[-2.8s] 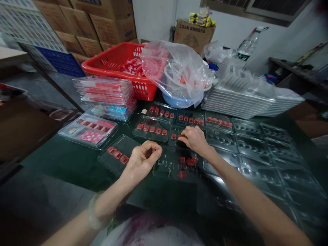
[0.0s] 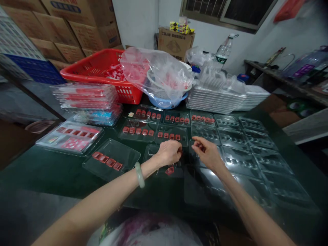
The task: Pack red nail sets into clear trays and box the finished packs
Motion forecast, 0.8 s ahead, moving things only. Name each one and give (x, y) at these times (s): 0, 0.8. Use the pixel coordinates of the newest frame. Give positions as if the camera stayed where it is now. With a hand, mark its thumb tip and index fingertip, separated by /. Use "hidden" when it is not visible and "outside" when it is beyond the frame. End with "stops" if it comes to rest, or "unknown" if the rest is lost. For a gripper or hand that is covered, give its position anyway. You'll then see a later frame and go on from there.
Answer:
left hand: (180, 152)/(181, 153) (185, 148)/(182, 149)
right hand: (193, 146)/(191, 138) (189, 147)/(187, 145)

